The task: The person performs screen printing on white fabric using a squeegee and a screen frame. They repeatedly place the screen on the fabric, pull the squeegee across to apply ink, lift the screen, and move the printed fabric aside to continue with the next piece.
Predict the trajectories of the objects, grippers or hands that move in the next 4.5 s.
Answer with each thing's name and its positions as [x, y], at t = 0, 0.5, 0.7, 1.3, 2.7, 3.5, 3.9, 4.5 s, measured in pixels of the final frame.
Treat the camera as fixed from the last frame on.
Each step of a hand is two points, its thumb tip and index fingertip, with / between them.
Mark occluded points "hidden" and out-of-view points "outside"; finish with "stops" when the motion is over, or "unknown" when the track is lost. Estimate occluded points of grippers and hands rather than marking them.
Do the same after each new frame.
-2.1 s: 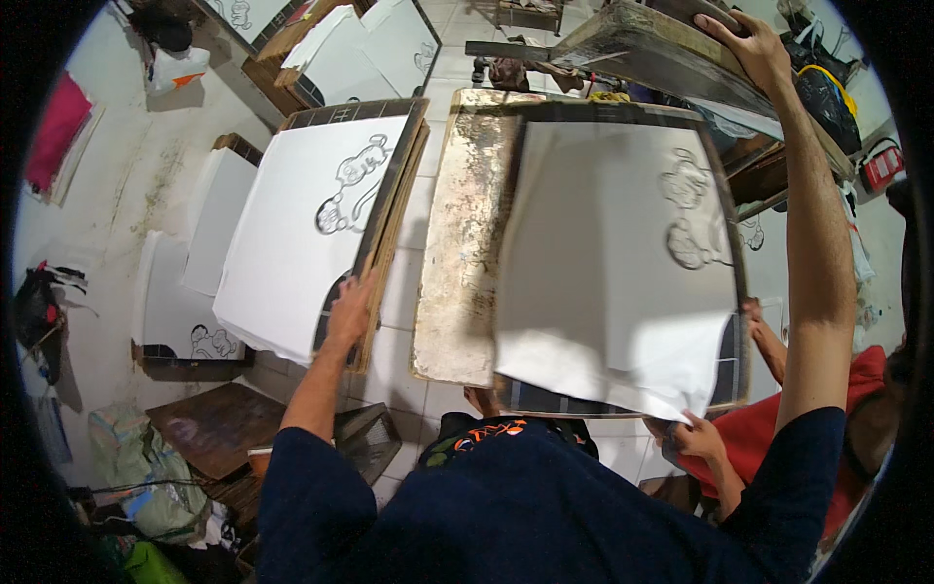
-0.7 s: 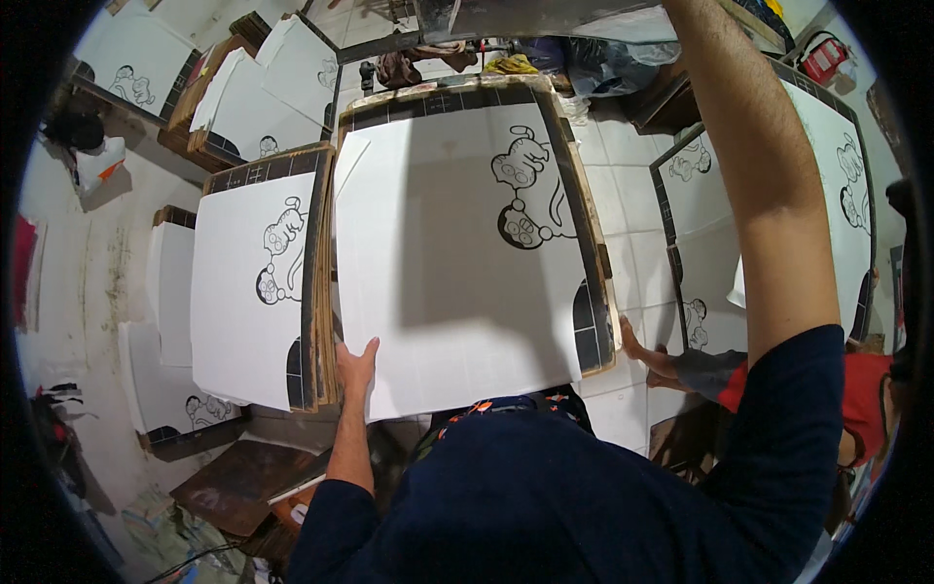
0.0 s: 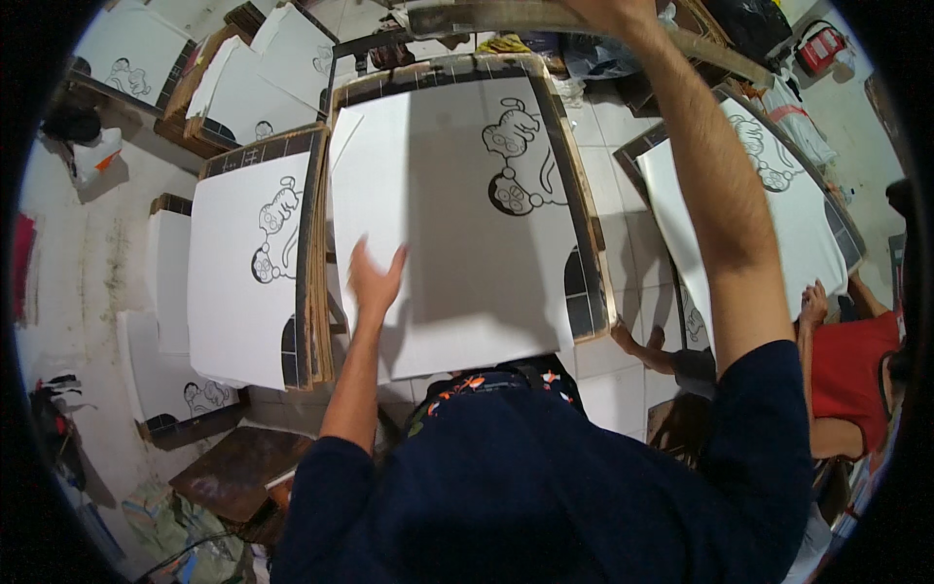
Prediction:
wooden screen printing frame: [584, 20] [547, 157] [547, 161] [542, 164] [544, 163] [541, 166] [545, 162] [584, 18]
ink-stained squeegee: hidden [531, 217] [530, 205] [496, 100] [537, 206] [490, 87] [543, 236] hidden
left hand: [405, 247]/[363, 237] [456, 246]/[459, 260] [488, 269]/[442, 242] [490, 287]/[447, 247] [485, 268]/[442, 237] [482, 280]/[440, 248] [479, 269]/[438, 234] [352, 177]/[326, 162]
right hand: outside [520, 223]/[532, 203] [527, 215]/[530, 199] [501, 106]/[497, 92] [542, 216]/[533, 196] [500, 101]/[493, 82] [550, 246]/[541, 223] outside

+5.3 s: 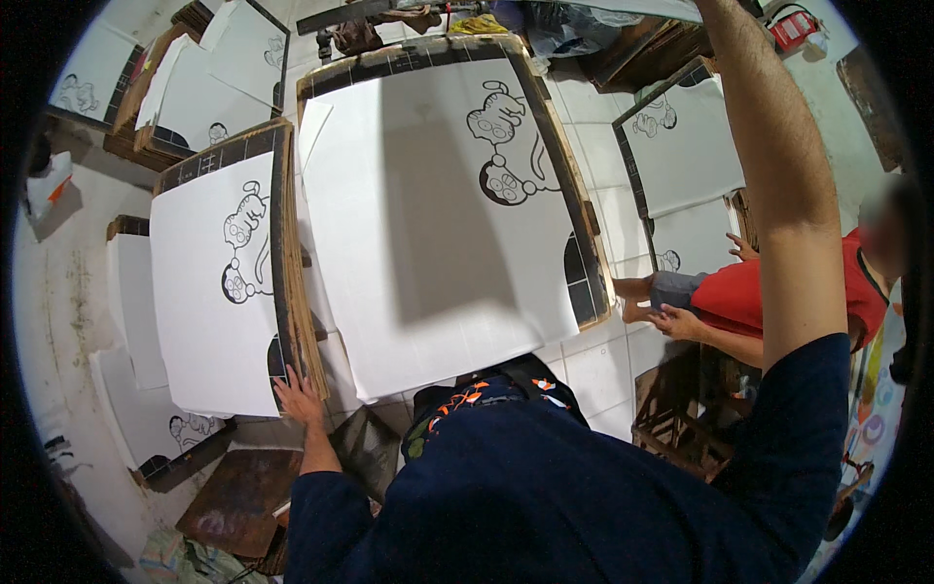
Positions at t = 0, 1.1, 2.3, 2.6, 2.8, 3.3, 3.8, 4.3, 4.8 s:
wooden screen printing frame: [642, 7] [567, 34] [577, 35] [567, 37] [564, 28] [535, 190] [517, 204] stops
ink-stained squeegee: hidden hidden hidden hidden hidden [534, 263] [509, 212] [469, 139] [512, 254]
board with white printed fabric: [222, 277] [238, 300] [431, 256] [426, 253] [431, 245] [427, 267] stops
left hand: [306, 377]/[287, 362] [349, 319]/[347, 280] [352, 355]/[329, 360] [348, 345]/[318, 354] [347, 337]/[316, 347] [423, 283]/[451, 271] [468, 321]/[423, 292] [464, 328]/[423, 296] [463, 316]/[424, 288]
right hand: outside [564, 1]/[625, 7] outside outside outside [513, 268]/[536, 243] [512, 220]/[506, 202] [472, 149]/[457, 131] [512, 254]/[502, 245]

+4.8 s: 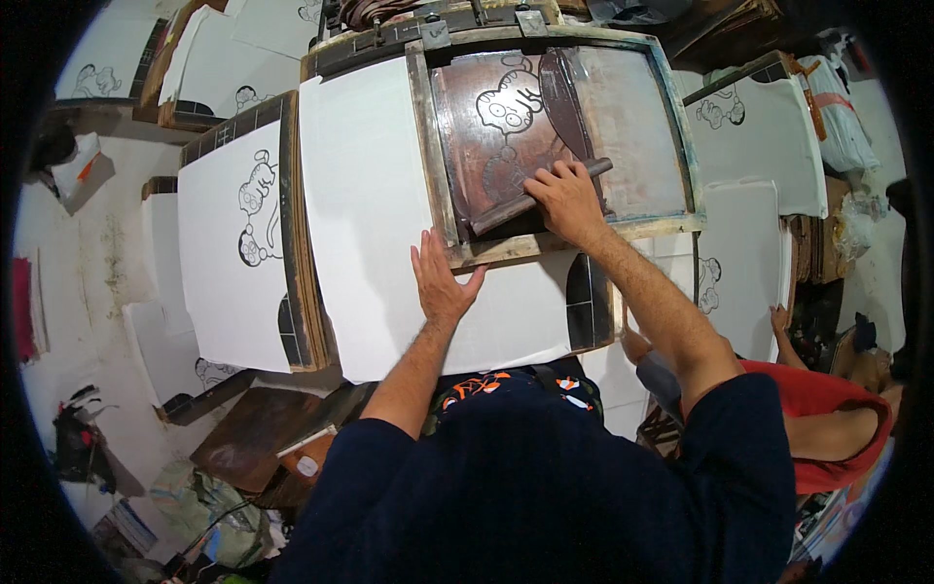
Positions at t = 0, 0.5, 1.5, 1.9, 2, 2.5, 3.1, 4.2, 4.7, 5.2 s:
wooden screen printing frame: [555, 143] [555, 143] [555, 143] [555, 143] [555, 143] [557, 135] [552, 140] [615, 15] outside outside
ink-stained squeegee: [540, 197] [537, 212] [500, 53] [526, 150] [535, 201] [538, 196] [513, 69] hidden hidden hidden
board with white printed fabric: [238, 241] [238, 241] [238, 241] [238, 241] [238, 241] [238, 241] [238, 241] [238, 241] [238, 241] [280, 228]
left hand: [481, 267]/[434, 231] [487, 268]/[437, 230] [485, 280]/[435, 241] [484, 272]/[436, 234] [483, 271]/[437, 233] [485, 265]/[429, 228] [475, 274]/[427, 236] [302, 155]/[268, 132] [312, 322]/[302, 298] [398, 240]/[394, 201]
right hand: [541, 198]/[528, 185] [544, 215]/[533, 196] [507, 64]/[498, 45] [531, 165]/[518, 134] [540, 217]/[529, 186] [544, 208]/[533, 181] [520, 85]/[507, 63] outside unknown

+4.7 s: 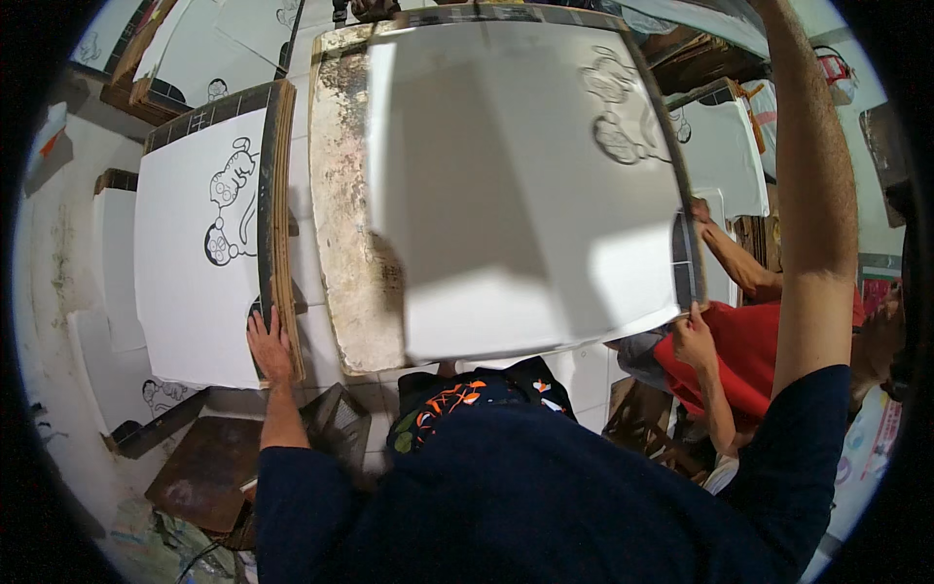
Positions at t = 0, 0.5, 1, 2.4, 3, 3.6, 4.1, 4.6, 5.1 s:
wooden screen printing frame: [700, 15] [664, 5] [634, 11] [612, 80] [537, 155] stops
ink-stained squeegee: hidden hidden hidden [638, 58] [527, 203] [504, 85] [507, 84] [511, 106] [498, 76]
board with white printed fabric: [204, 241] [256, 223] [428, 234] [435, 218] stops
left hand: [282, 333]/[271, 305] [392, 237]/[392, 195] [338, 324]/[312, 333] [427, 193]/[429, 154] [469, 265]/[422, 240] [470, 287]/[432, 245] stops
right hand: outside outside outside [601, 66]/[643, 48] [524, 214]/[526, 197] [503, 95]/[504, 82] [511, 94]/[505, 77] [514, 112]/[507, 95] [507, 87]/[498, 69]

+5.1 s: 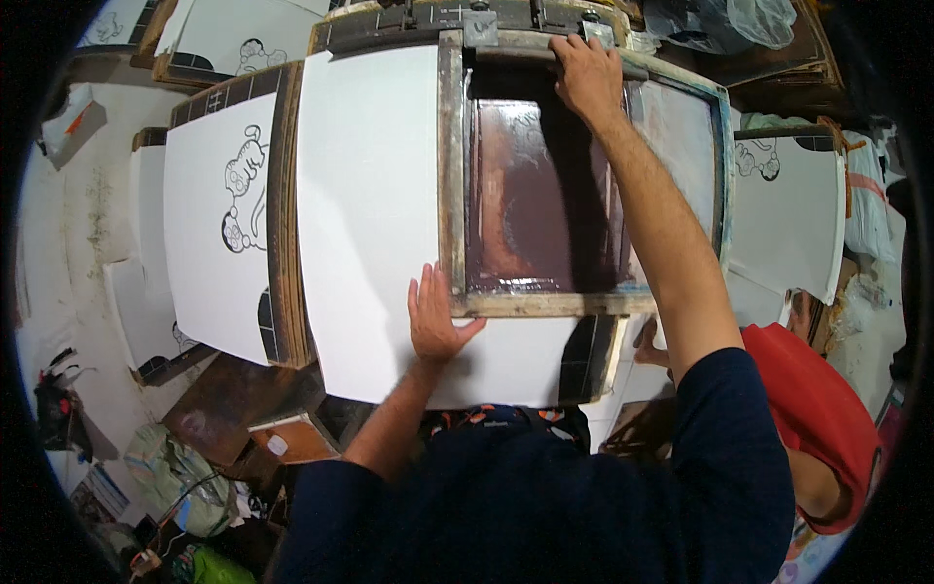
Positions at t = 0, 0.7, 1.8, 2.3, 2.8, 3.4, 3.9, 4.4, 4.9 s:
wooden screen printing frame: [587, 178] [587, 178] [587, 176] [605, 175] outside outside outside outside outside
ink-stained squeegee: [555, 61] [556, 289] [555, 54] [571, 302] outside hidden hidden hidden hidden
board with white printed fabric: [225, 219] [225, 219] [225, 219] [225, 219] [231, 233] [231, 235] [363, 264] [438, 226] [459, 229]
left hand: [481, 316]/[440, 272] [483, 303]/[440, 256] [481, 312]/[432, 262] [484, 309]/[425, 245] [301, 269]/[283, 255] [302, 314]/[304, 274] [490, 364]/[489, 331] [322, 323]/[307, 318] [342, 326]/[320, 325]
right hand: [565, 77]/[555, 52] [561, 293]/[555, 276] [562, 73]/[557, 41] [560, 314]/[583, 291] unknown

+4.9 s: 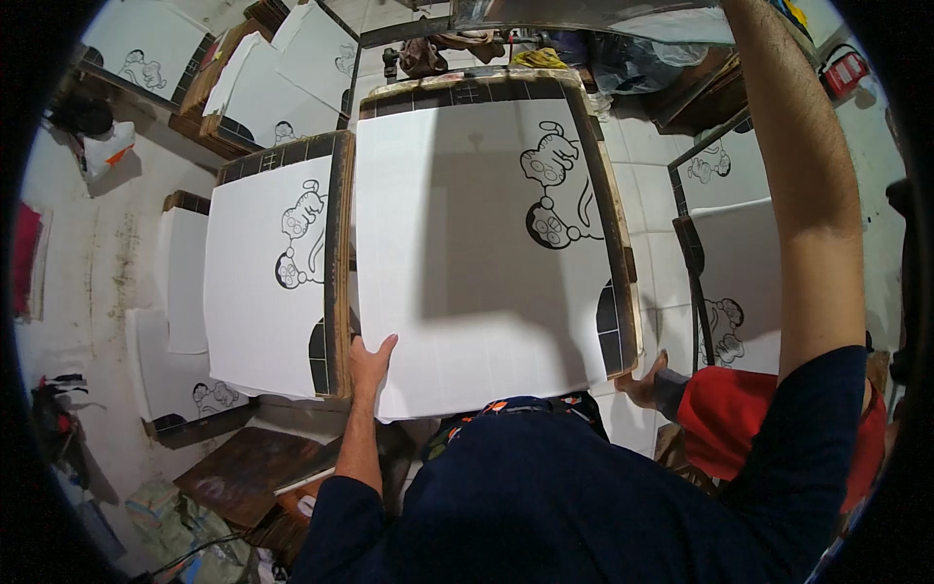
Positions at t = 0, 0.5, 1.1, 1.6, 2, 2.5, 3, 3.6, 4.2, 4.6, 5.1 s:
wooden screen printing frame: [606, 15] [643, 37] [611, 148] [576, 198] stops
ink-stained squeegee: hidden hidden [600, 179] [568, 239] [542, 116] [558, 224] [553, 151] [564, 147] [566, 227] [564, 190] [543, 141]
left hand: [396, 337]/[371, 344] [389, 331]/[362, 339] [462, 216]/[501, 203] [518, 310]/[477, 273] [520, 318]/[478, 277] [514, 315]/[475, 274] [509, 320]/[471, 279] [506, 317]/[469, 276] [511, 306]/[475, 267] [514, 312]/[478, 272] [514, 320]/[480, 278]
right hand: outside outside [582, 192]/[616, 161] [571, 247]/[564, 228] [544, 127]/[539, 107] [562, 231]/[552, 215] [550, 155]/[544, 146] [562, 144]/[559, 138] [567, 228]/[566, 213] [564, 199]/[559, 179] [547, 150]/[539, 133]

